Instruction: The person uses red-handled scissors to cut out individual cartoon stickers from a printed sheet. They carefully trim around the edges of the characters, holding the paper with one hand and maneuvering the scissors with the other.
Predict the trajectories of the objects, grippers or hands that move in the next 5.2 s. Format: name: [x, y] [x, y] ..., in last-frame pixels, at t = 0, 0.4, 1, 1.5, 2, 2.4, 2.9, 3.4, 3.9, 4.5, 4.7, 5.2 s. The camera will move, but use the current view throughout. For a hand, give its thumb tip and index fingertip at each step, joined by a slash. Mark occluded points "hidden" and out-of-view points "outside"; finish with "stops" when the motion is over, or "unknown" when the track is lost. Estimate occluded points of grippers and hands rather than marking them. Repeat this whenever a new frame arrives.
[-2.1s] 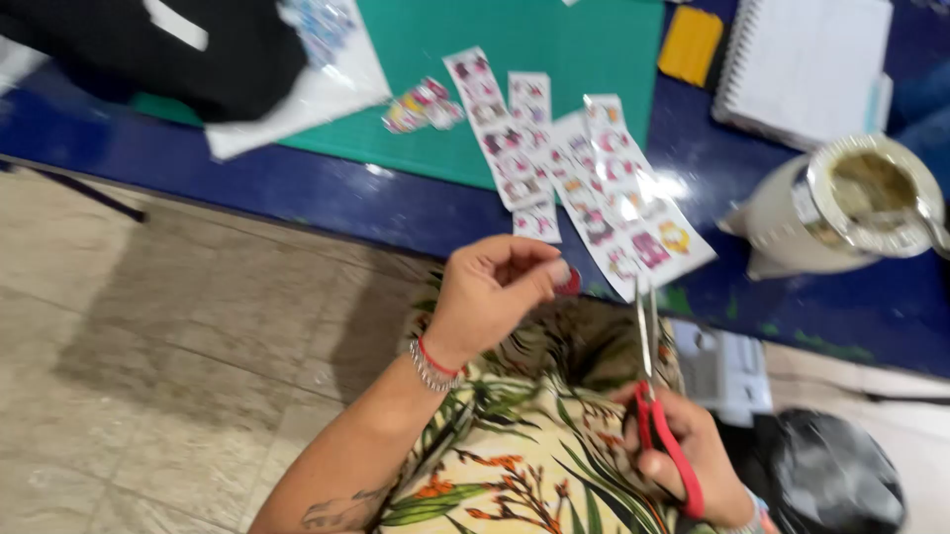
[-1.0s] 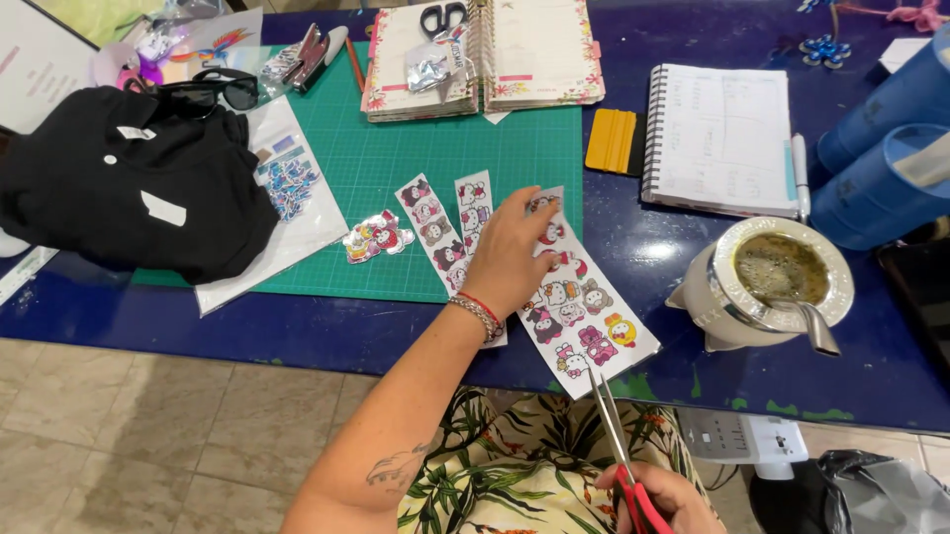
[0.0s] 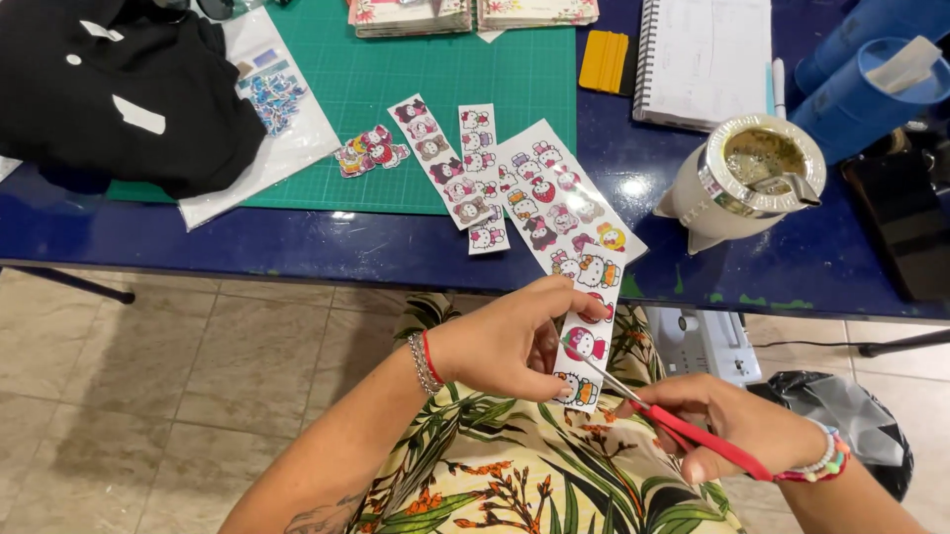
red-handled scissors: [650, 409] [657, 381] [641, 304] [597, 353] [605, 375] [615, 375] [619, 378] [622, 374] [621, 369] [622, 387] stops
sticker strip with strawberry and orange Hello Kitty figures: [591, 314] [610, 300] [551, 203] [542, 204] stops
orange Hello Kitty sticker: [577, 392] [585, 367] [559, 256] [564, 305] [582, 336] [590, 340] [595, 345] [601, 343] [596, 345] [583, 353] [583, 352] [576, 358]
left hand: [560, 387]/[603, 322] [571, 365]/[628, 300] [551, 255]/[561, 198] [563, 309]/[567, 289] [579, 345]/[583, 330] [588, 351]/[589, 329] [597, 356]/[594, 337] [601, 356]/[593, 337] [595, 358]/[591, 335] [581, 364]/[585, 343] stops
right hand: [692, 471]/[620, 429] [695, 434]/[630, 402] [667, 367]/[612, 323] [598, 418]/[564, 353] [609, 449]/[574, 383] [615, 448]/[583, 389] [624, 446]/[583, 358] [630, 442]/[585, 363] [640, 446]/[588, 379] [641, 463]/[596, 407] [640, 466]/[594, 397] [639, 469]/[597, 411]

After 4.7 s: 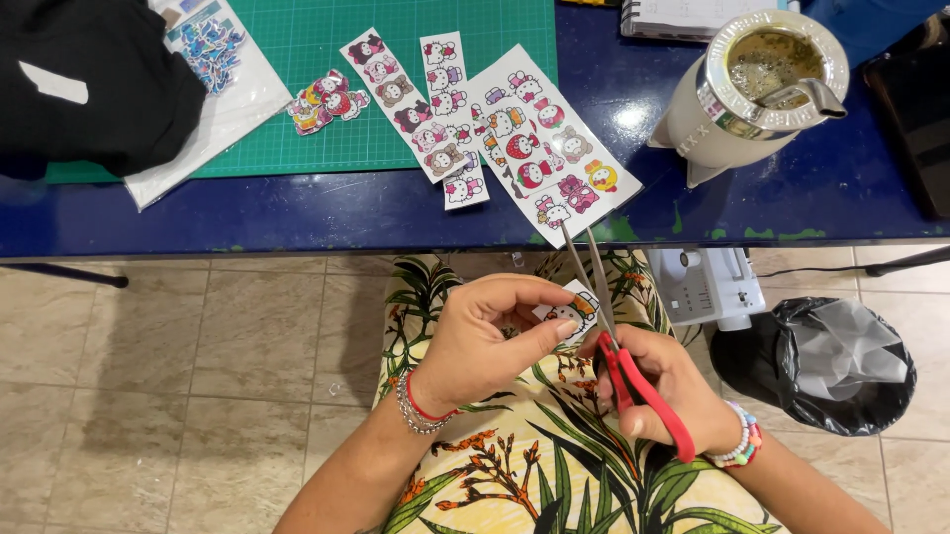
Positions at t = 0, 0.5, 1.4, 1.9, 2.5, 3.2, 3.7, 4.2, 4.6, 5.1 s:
left hand: [567, 325]/[570, 302] [559, 326]/[569, 308] [555, 324]/[568, 311] [560, 328]/[572, 315] [578, 332]/[556, 274] [575, 322]/[559, 282] [566, 316]/[546, 272] [558, 305]/[537, 263] [565, 314]/[560, 282] [561, 308]/[551, 275]

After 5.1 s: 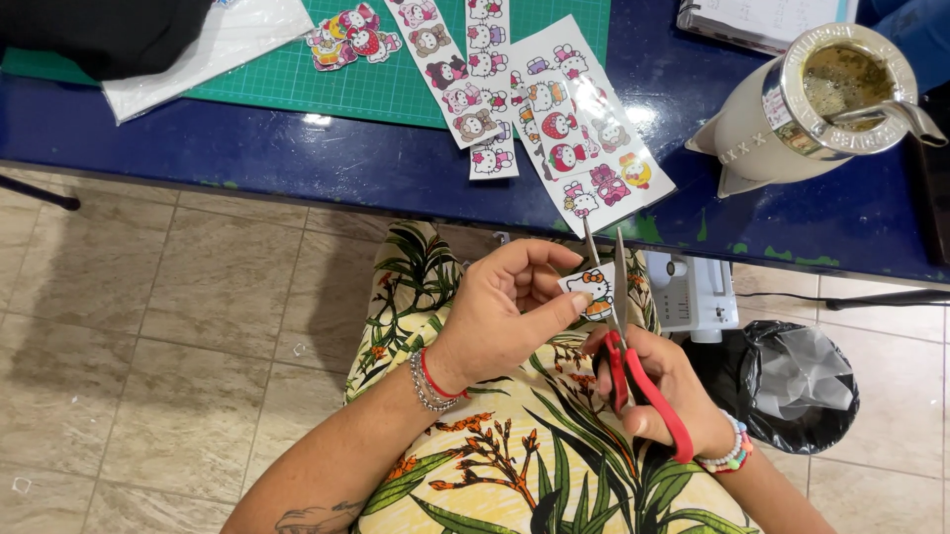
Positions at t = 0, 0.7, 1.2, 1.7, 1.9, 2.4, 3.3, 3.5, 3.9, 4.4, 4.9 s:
right hand: [637, 422]/[588, 353] [640, 413]/[593, 349] [630, 419]/[590, 359] [638, 419]/[588, 348] [639, 413]/[592, 346] [636, 408]/[603, 370] [625, 413]/[589, 355] [624, 417]/[590, 357] [634, 410]/[584, 341] [632, 405]/[588, 343] [629, 399]/[590, 344]

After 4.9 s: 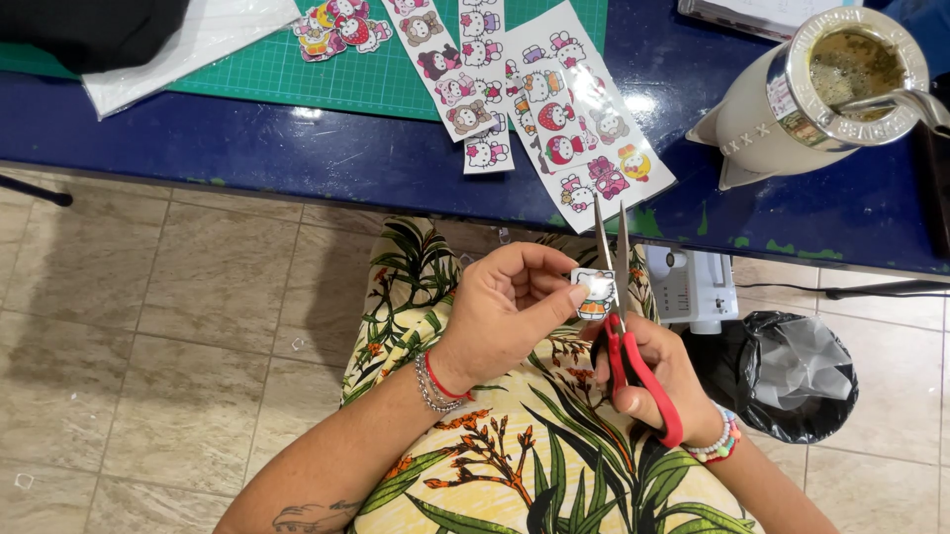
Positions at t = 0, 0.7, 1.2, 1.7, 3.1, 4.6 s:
left hand: [582, 295]/[573, 271] [582, 297]/[578, 270] [572, 288]/[586, 280] [572, 299]/[584, 291] [568, 311]/[589, 308] [576, 305]/[593, 299]
right hand: [628, 398]/[588, 340] [630, 401]/[604, 372] [622, 399]/[588, 339] [629, 411]/[576, 327] [620, 417]/[580, 341] [621, 402]/[587, 345]

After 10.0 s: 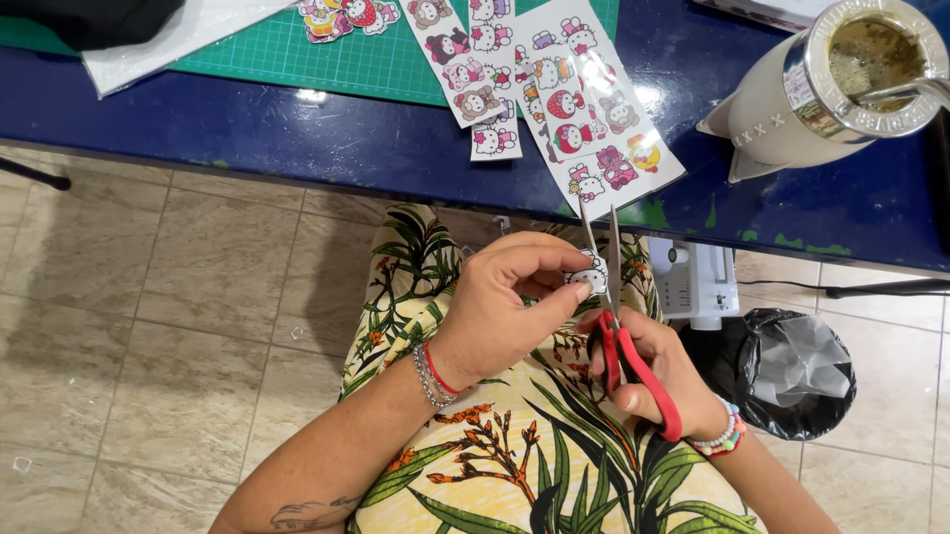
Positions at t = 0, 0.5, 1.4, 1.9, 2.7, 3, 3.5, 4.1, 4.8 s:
orange Hello Kitty sticker: [588, 273] [595, 270] [594, 268] [599, 276] [598, 278] [598, 275] [597, 274] [602, 285] [605, 285]
left hand: [582, 286]/[586, 269] [593, 285]/[593, 265] [591, 279]/[590, 254] [585, 285]/[599, 279] [585, 288]/[599, 284] [600, 294]/[599, 285] stops
right hand: [627, 397]/[583, 330] [630, 390]/[589, 330] [636, 399]/[591, 320] [630, 398]/[583, 313] [625, 395]/[585, 326] [625, 394]/[603, 354] [626, 394]/[591, 337] [627, 394]/[582, 318] [625, 393]/[597, 350]

